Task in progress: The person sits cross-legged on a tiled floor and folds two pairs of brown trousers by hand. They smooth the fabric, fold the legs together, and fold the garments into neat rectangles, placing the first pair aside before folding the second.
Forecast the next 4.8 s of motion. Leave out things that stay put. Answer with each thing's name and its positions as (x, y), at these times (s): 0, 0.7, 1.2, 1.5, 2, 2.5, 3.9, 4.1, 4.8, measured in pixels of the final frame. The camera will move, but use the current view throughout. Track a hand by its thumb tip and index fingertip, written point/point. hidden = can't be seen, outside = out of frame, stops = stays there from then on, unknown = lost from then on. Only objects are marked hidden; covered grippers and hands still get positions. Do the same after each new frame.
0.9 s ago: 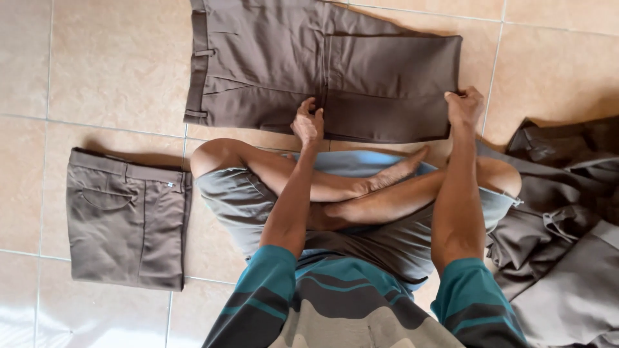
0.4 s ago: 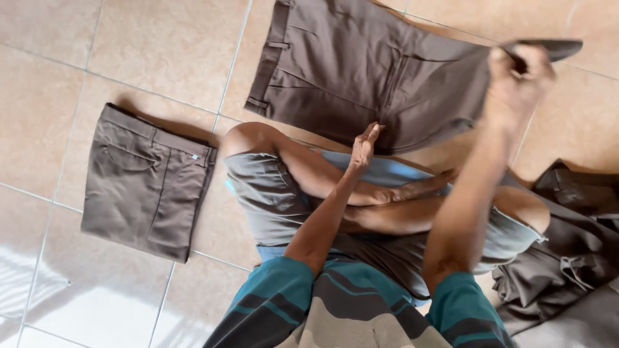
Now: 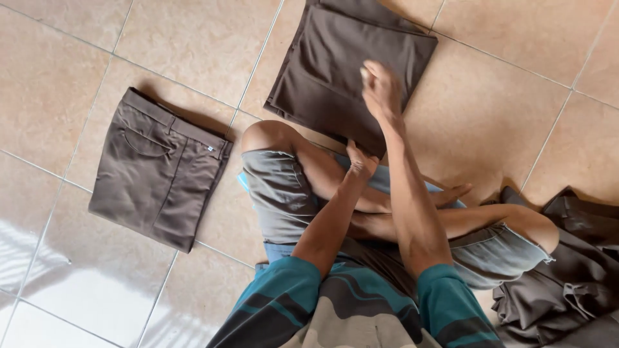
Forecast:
brown trousers: (350, 75) (392, 89) (389, 90) (393, 90) (405, 49) (392, 73) (404, 78) stops
left hand: (354, 133)/(367, 127) (342, 108)/(331, 98) (343, 103)/(333, 88) (385, 82)/(402, 65) (424, 96)/(434, 97) (343, 112)/(326, 106) (321, 64)/(323, 78) (320, 64)/(319, 72) (365, 129)/(353, 127)
right hand: (365, 69)/(365, 63) (431, 129)/(464, 122) (411, 132)/(426, 120) (457, 63)/(436, 63) (466, 97)/(439, 90) (385, 125)/(396, 136) (379, 173)/(378, 166) (380, 175)/(378, 167) (386, 162)/(386, 158)

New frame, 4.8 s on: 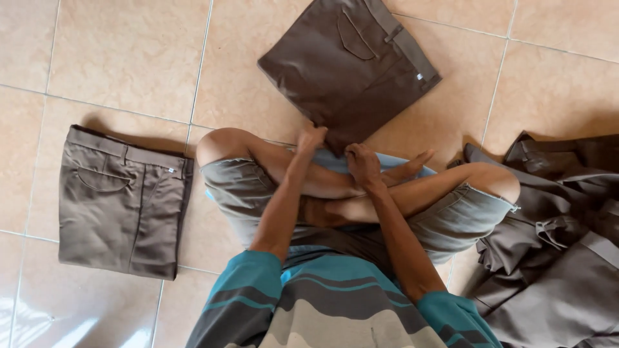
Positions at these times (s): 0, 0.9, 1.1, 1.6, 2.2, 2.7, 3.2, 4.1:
brown trousers: (348, 70) (324, 59) (326, 57) (327, 66) (339, 69) stops
left hand: (322, 126)/(311, 126) (283, 110)/(261, 90) (282, 109)/(262, 90) (264, 111)/(259, 105) (268, 109)/(264, 102) (288, 103)/(280, 76) (285, 108)/(279, 91) (279, 105)/(274, 87)
right hand: (348, 153)/(347, 149) (366, 114)/(384, 100) (344, 114)/(351, 98) (375, 113)/(383, 114) (385, 120)/(395, 122) (376, 110)/(393, 91) (375, 114)/(388, 100) (377, 113)/(387, 95)

